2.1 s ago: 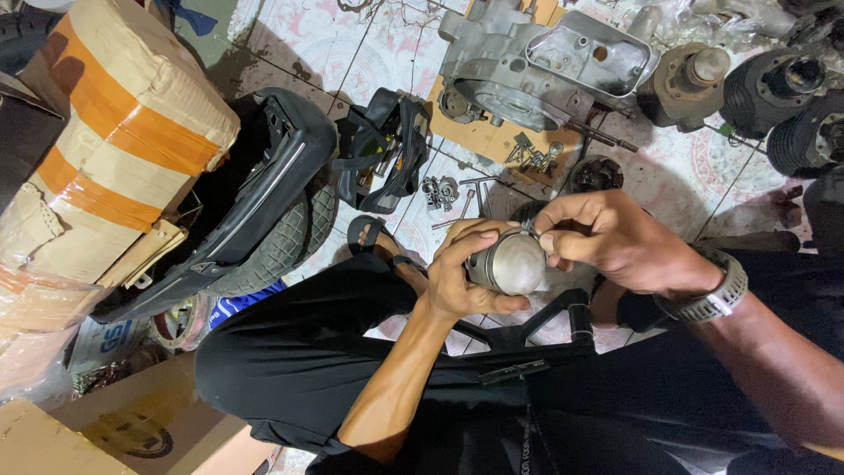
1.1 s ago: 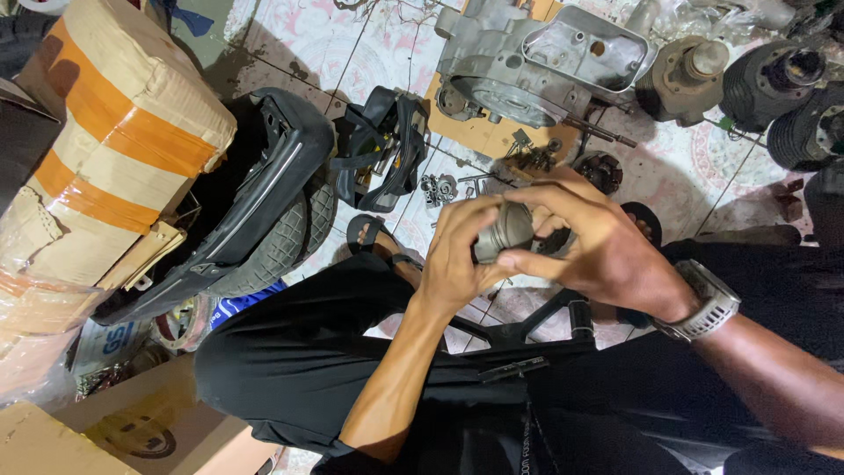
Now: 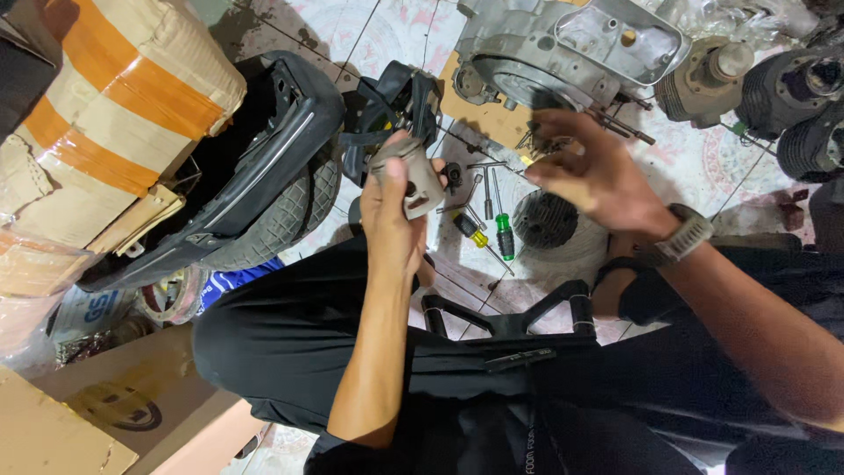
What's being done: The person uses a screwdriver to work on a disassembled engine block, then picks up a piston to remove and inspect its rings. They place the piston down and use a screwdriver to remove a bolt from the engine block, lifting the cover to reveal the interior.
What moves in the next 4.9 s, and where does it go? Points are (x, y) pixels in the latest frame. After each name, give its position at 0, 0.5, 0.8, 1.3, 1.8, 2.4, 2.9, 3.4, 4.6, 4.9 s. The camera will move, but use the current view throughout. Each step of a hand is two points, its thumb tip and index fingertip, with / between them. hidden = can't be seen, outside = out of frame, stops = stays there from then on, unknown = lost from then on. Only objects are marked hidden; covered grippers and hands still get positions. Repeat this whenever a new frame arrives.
silver metal piston: (410, 178) (377, 176) (391, 179) (415, 172) (460, 187) (500, 215) (507, 218) (490, 223) (508, 219) (505, 217)
thin dark piston ring: (554, 149) (525, 136) (515, 131) (504, 126) stops
left hand: (393, 164)/(400, 137) (351, 161)/(364, 137) (367, 165)/(376, 151) (391, 157)/(404, 155) (415, 167)/(471, 159) (464, 191)/(497, 182) (472, 197)/(490, 163) (454, 208)/(518, 201) (477, 220)/(498, 192) (481, 227)/(490, 191)
right hand: (533, 174)/(538, 116) (493, 177)/(509, 144) (507, 170)/(527, 143) (499, 149)/(516, 121) (523, 131)/(513, 121) (540, 212)/(522, 171) (561, 210)/(541, 184) (597, 175)/(556, 149) (528, 225)/(514, 170) (534, 214)/(523, 169)

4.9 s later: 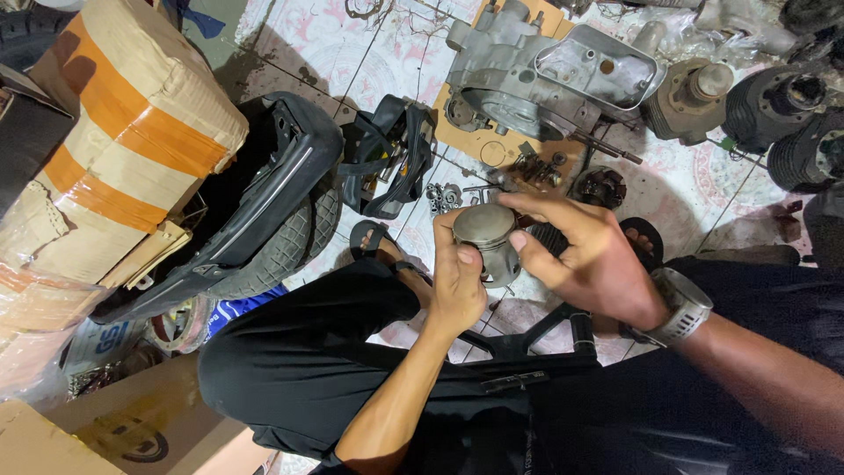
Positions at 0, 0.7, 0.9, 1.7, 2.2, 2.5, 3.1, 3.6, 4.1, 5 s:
silver metal piston: (488, 243) (483, 244) (485, 246) (505, 253) (506, 254) (501, 252) (501, 258) (502, 263) (497, 266) (496, 280)
left hand: (465, 253)/(476, 217) (440, 233)/(481, 220) (439, 232)/(479, 220) (470, 232)/(496, 237) (473, 230)/(509, 224) (465, 227)/(514, 219) (462, 233)/(521, 222) (469, 242)/(518, 226) (455, 242)/(526, 237) (445, 247)/(538, 258)
right hand: (514, 240)/(502, 197) (512, 246)/(504, 207) (516, 244)/(496, 231) (534, 248)/(529, 237) (560, 240)/(534, 241) (540, 249)/(532, 235) (538, 252)/(533, 239) (555, 251)/(543, 256) (536, 251)/(523, 250) (548, 265)/(529, 263)

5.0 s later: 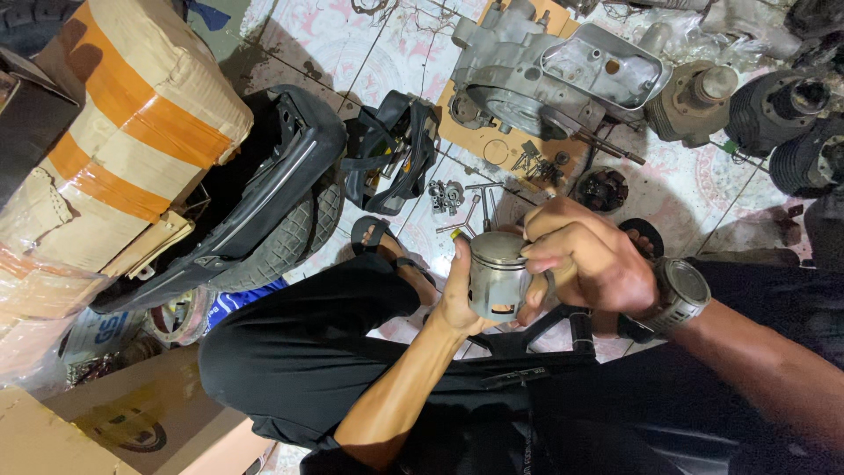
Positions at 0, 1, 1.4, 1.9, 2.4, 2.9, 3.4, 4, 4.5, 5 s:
silver metal piston: (498, 274) (505, 255) (513, 254) (516, 249) (516, 247) (498, 230) stops
thin dark piston ring: hidden (507, 255) (516, 254) (519, 248) (518, 245) (496, 215) (487, 212) (489, 210) (491, 214) (495, 215)
left hand: (448, 240)/(540, 253) (533, 292)/(495, 221) (536, 290)/(503, 220) (538, 283)/(506, 213) (538, 284)/(504, 209) (454, 229)/(481, 192) (482, 232)/(481, 180) (481, 231)/(480, 180) (481, 229)/(484, 180) (486, 230)/(489, 184)
right hand: (552, 258)/(533, 256) (532, 220)/(517, 218) (532, 208)/(521, 210) (534, 200)/(525, 208) (535, 201)/(530, 208) (550, 201)/(537, 197) (511, 231)/(519, 217) (509, 226)/(518, 218) (508, 226)/(516, 220) (511, 229)/(504, 222)

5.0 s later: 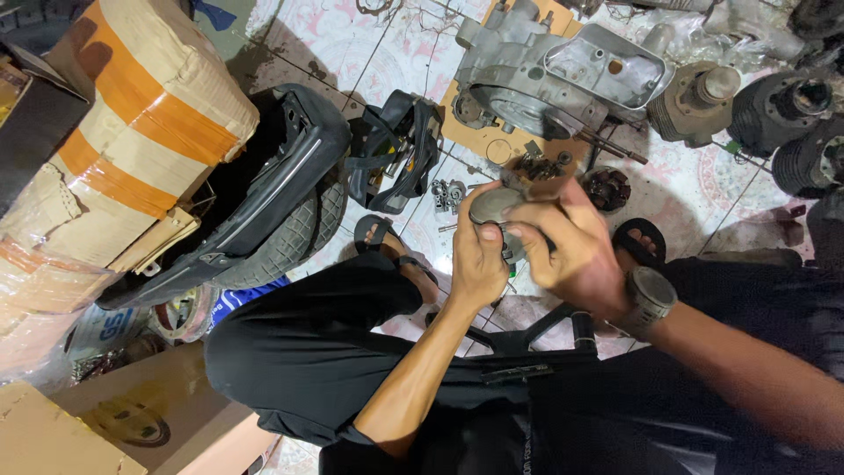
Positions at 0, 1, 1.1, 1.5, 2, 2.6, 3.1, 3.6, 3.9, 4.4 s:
silver metal piston: (498, 220) (484, 213) (447, 200) (415, 188) (423, 183) (442, 200) (398, 211) (491, 261) (491, 261) (498, 254)
thin dark piston ring: (498, 210) (563, 134) (565, 124) (528, 159) hidden hidden (499, 153) stops
left hand: (489, 226)/(493, 181) (480, 222)/(467, 163) (419, 199)/(439, 157) (384, 179)/(403, 158) (408, 182)/(414, 153) (400, 194)/(439, 156) (363, 200)/(395, 166) (467, 229)/(501, 217) (464, 231)/(498, 213) (467, 230)/(493, 208)
right hand: (514, 224)/(507, 218) (565, 143)/(563, 144) (571, 130)/(566, 134) (507, 157)/(513, 156) (494, 145)/(501, 146) (496, 162)/(499, 150) (505, 120)/(499, 128) (497, 239)/(476, 211) (509, 239)/(469, 213) (507, 244)/(469, 213)

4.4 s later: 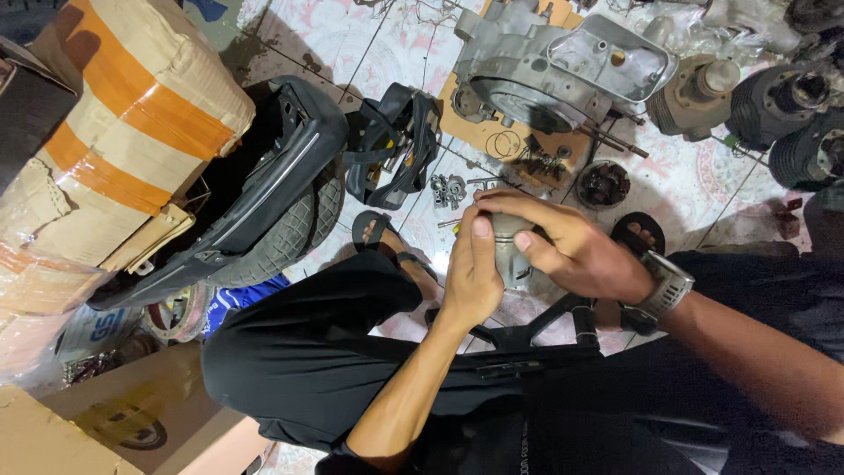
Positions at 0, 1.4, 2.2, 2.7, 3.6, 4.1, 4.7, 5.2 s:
silver metal piston: (510, 247) (511, 242) (531, 232) (533, 227) stops
left hand: (478, 222)/(503, 200) (470, 212)/(488, 212) (497, 260)/(502, 188) (502, 256)/(500, 184) (496, 245)/(501, 188) (498, 244)/(504, 188) (481, 223)/(499, 185) (495, 224)/(500, 186)
right hand: (521, 236)/(482, 204) (514, 271)/(504, 197) (529, 278)/(530, 198) (534, 270)/(530, 187) (524, 270)/(527, 193) (525, 267)/(529, 192) (536, 247)/(522, 192) (555, 191)/(511, 188)

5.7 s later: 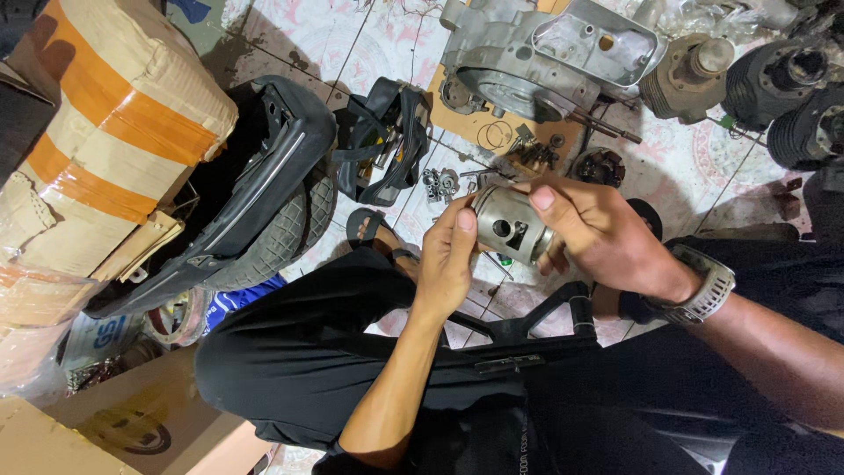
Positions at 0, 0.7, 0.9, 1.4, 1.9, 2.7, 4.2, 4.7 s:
silver metal piston: (512, 224) (510, 220) (508, 230) (489, 235) (471, 231) (476, 227) (450, 185) (459, 186)
left hand: (462, 214)/(487, 196) (460, 208)/(506, 202) (463, 210)/(506, 214) (472, 212)/(528, 232) (460, 212)/(504, 205) (429, 211)/(461, 186) (461, 211)/(426, 212) (447, 203)/(423, 195)
right hand: (546, 192)/(514, 209) (498, 265)/(506, 178) (501, 276)/(510, 189) (499, 293)/(511, 195) (533, 248)/(511, 222) (520, 232)/(511, 218) (523, 221)/(487, 203) (512, 209)/(505, 212)

